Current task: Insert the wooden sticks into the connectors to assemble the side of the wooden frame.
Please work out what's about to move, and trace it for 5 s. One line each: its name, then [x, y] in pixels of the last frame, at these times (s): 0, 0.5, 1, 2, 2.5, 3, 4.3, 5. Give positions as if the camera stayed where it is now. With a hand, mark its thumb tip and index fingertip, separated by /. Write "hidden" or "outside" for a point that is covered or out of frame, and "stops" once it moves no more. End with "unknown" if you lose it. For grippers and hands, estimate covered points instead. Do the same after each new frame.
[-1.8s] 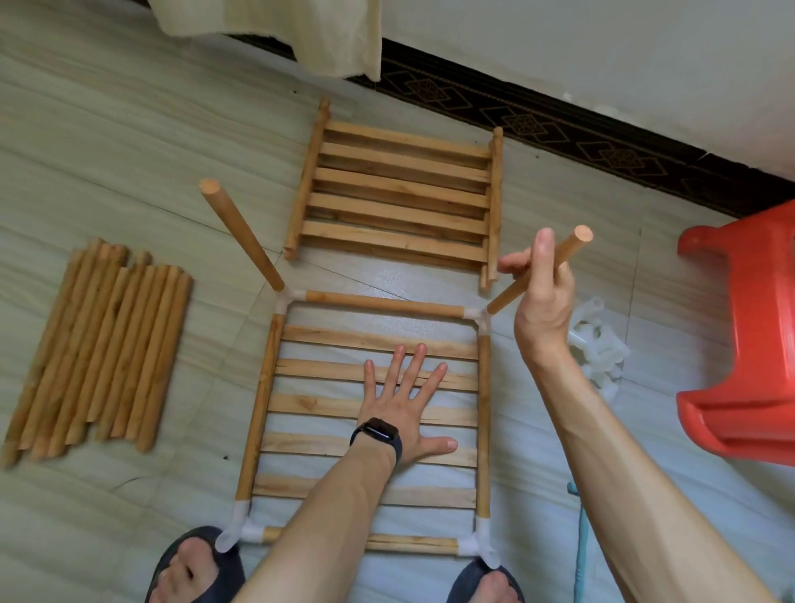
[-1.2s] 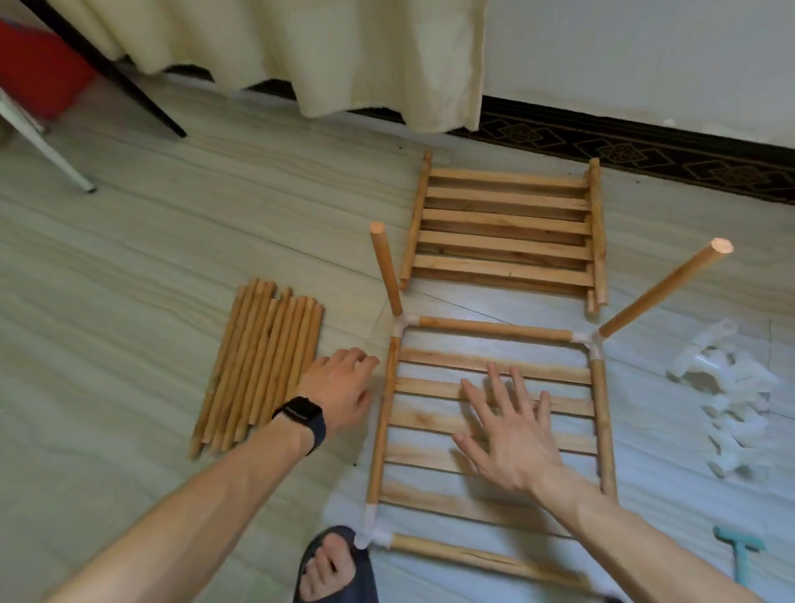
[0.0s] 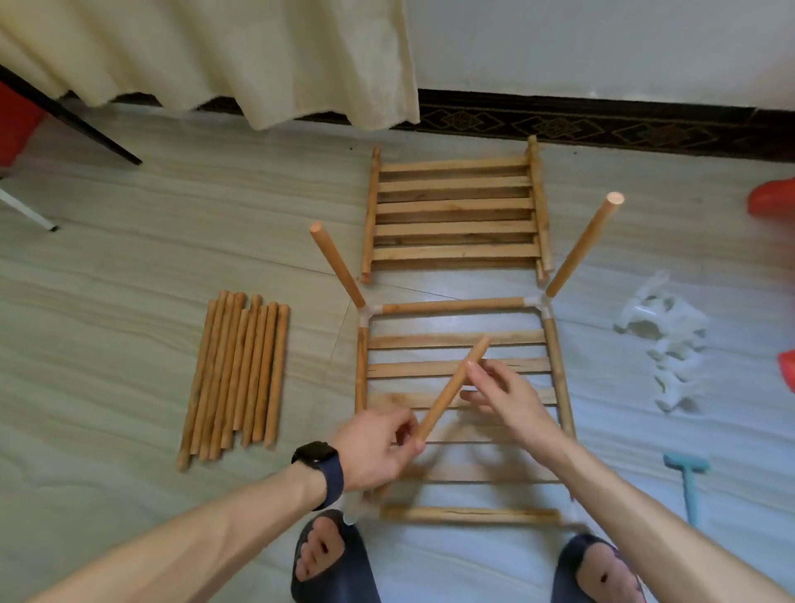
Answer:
wooden stick: [450, 390] [753, 513] [749, 555] [706, 566] [712, 544] [672, 547] [654, 567] [685, 588]
left hand: [425, 437]/[414, 436] [564, 493]/[535, 424] [548, 483]/[531, 426] [554, 479]/[530, 420] [549, 474]/[529, 420] [549, 474]/[527, 420] [549, 473]/[528, 418] [499, 383]/[471, 370]
right hand: [467, 363]/[462, 365] outside [783, 541]/outside [721, 579]/outside [731, 529]/[783, 566] [683, 569]/outside [666, 582]/[703, 602] [575, 502]/[580, 466]

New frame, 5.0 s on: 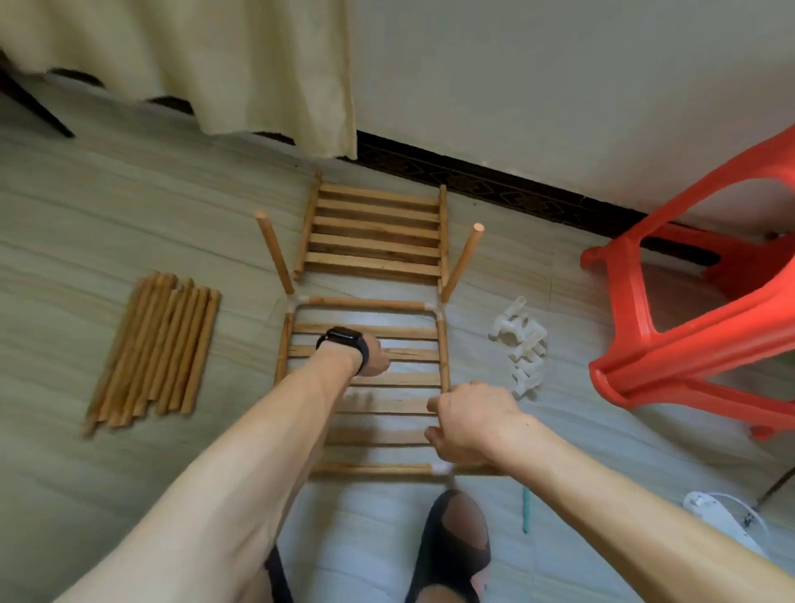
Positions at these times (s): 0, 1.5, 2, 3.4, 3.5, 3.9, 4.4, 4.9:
wooden stick: [482, 470] hidden [459, 454] [459, 454] [459, 454] [458, 457] [458, 461] [451, 477]
wooden stick: hidden [287, 342] [204, 409] hidden hidden [209, 453] [237, 474] [224, 484]
slatted wooden frame with corner connectors: [373, 385] [373, 385] [373, 385] [373, 385] [373, 385] [373, 385] [360, 369] [354, 380]
left hand: [389, 357]/[370, 351] [269, 388]/[272, 353] [267, 391]/[266, 356] [269, 392]/[270, 358] [268, 392]/[270, 359] [244, 393]/[238, 394] [244, 463]/[242, 446] [225, 459]/[217, 450]
right hand: [425, 425]/[435, 408] [327, 276]/[314, 309] [233, 376]/[243, 389] [172, 467]/[203, 475] [167, 468]/[200, 473] [196, 469]/[222, 422] [485, 463]/[484, 464] [462, 468]/[463, 452]

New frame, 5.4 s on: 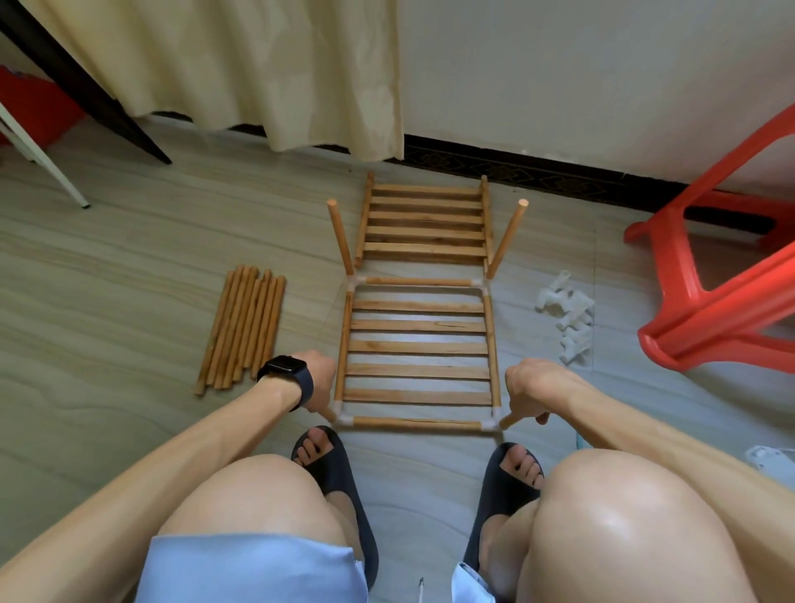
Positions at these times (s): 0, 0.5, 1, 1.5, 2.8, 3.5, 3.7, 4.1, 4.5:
wooden stick: [511, 420] [545, 428] [567, 391] stops
white plastic connector: [574, 351] [574, 351] [574, 351] [562, 362] [442, 201] [351, 186] [354, 190] [344, 200] [346, 198]
left hand: [318, 394]/[314, 393] [378, 341]/[366, 339] [458, 388]/[453, 345] [446, 413]/[447, 358] [412, 169]/[408, 184] [339, 164]/[346, 180] [343, 168]/[351, 183] [332, 180]/[343, 195] [338, 175]/[345, 192]
right hand: [508, 415]/[528, 406] [550, 418]/[565, 423] [580, 364]/[580, 342] [557, 377]/[564, 357] [454, 163]/[451, 196] [359, 157]/[358, 165] [352, 168]/[352, 176] [353, 184]/[350, 193] [352, 180]/[350, 188]

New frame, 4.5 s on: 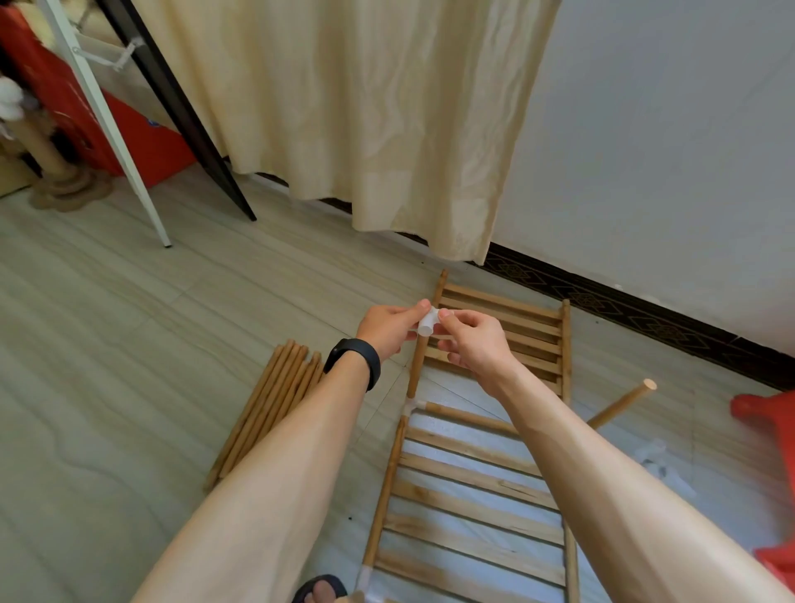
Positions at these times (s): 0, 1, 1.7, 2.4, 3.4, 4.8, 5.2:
white plastic connector: [429, 321] [431, 337] [435, 336] [474, 329] stops
white plastic connector: [683, 532] [683, 532] [683, 532] [683, 532] [654, 546] [687, 416] [667, 409]
left hand: [428, 300]/[429, 315] [427, 322]/[428, 328] [432, 320]/[434, 328] [539, 522]/[538, 483] [544, 555]/[527, 519] [687, 386]/[678, 388] [629, 440]/[629, 415]
right hand: [442, 309]/[436, 313] [447, 324]/[438, 330] [450, 321]/[441, 325] [649, 552]/[643, 554] [663, 537]/[651, 530] [708, 415]/[699, 407] [689, 408]/[681, 401]

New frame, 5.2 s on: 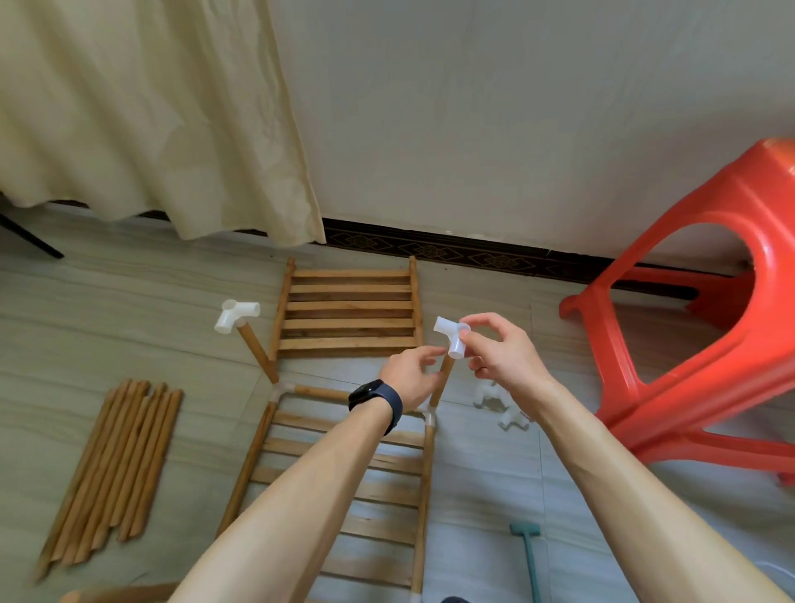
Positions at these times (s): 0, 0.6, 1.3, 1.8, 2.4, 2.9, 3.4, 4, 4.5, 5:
white plastic connector: [452, 333] [451, 334] [440, 336] [417, 299] stops
white plastic connector: [513, 419] [513, 419] [513, 419] [513, 419] [513, 419] [494, 448] [503, 475] [486, 516] [471, 500] [488, 539]
left hand: [443, 370]/[444, 348] [443, 366]/[443, 363] [440, 366]/[439, 362] [401, 476]/[401, 429] [405, 515]/[390, 438] [397, 506]/[384, 433] [442, 447]/[443, 441] [464, 452]/[463, 454] [440, 455]/[454, 480] [486, 493]/[481, 481]
right hand: [462, 327]/[457, 322] [463, 330]/[444, 327] [447, 325]/[438, 323] [475, 345]/[459, 345] [505, 440]/[509, 411] [486, 453]/[491, 445] [499, 446]/[474, 464] [481, 456]/[461, 483] [476, 462]/[454, 472] [481, 498]/[488, 514]

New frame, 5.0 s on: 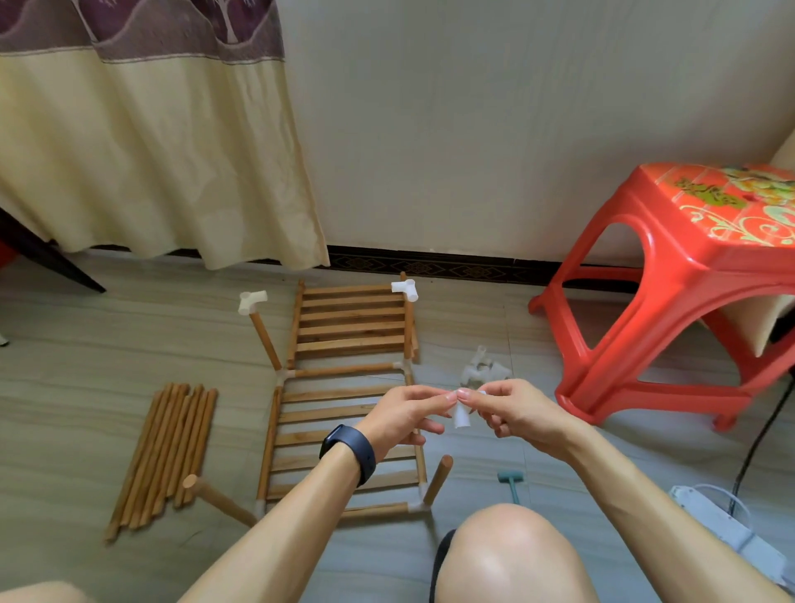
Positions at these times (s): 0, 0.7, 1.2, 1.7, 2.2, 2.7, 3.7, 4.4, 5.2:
white plastic connector: [460, 410] [449, 426] [444, 442] [440, 450] [435, 461] [430, 469] [449, 456] stops
white plastic connector: hidden hidden [472, 375] [472, 375] [472, 375] [472, 375] [472, 375] [468, 380] [324, 316]
left hand: [457, 386]/[457, 390] [440, 409]/[442, 413] [428, 444]/[433, 446] [432, 461]/[437, 448] [436, 467]/[439, 463] [444, 469]/[434, 464] [402, 427]/[387, 404] [407, 482]/[405, 423] [315, 297]/[329, 316]
right hand: [454, 389]/[463, 411] [461, 410]/[452, 422] [447, 423]/[445, 420] [445, 450]/[440, 458] [440, 466]/[433, 474] [435, 475]/[424, 471] [478, 425]/[477, 418] [472, 396]/[459, 388] [321, 325]/[326, 309]

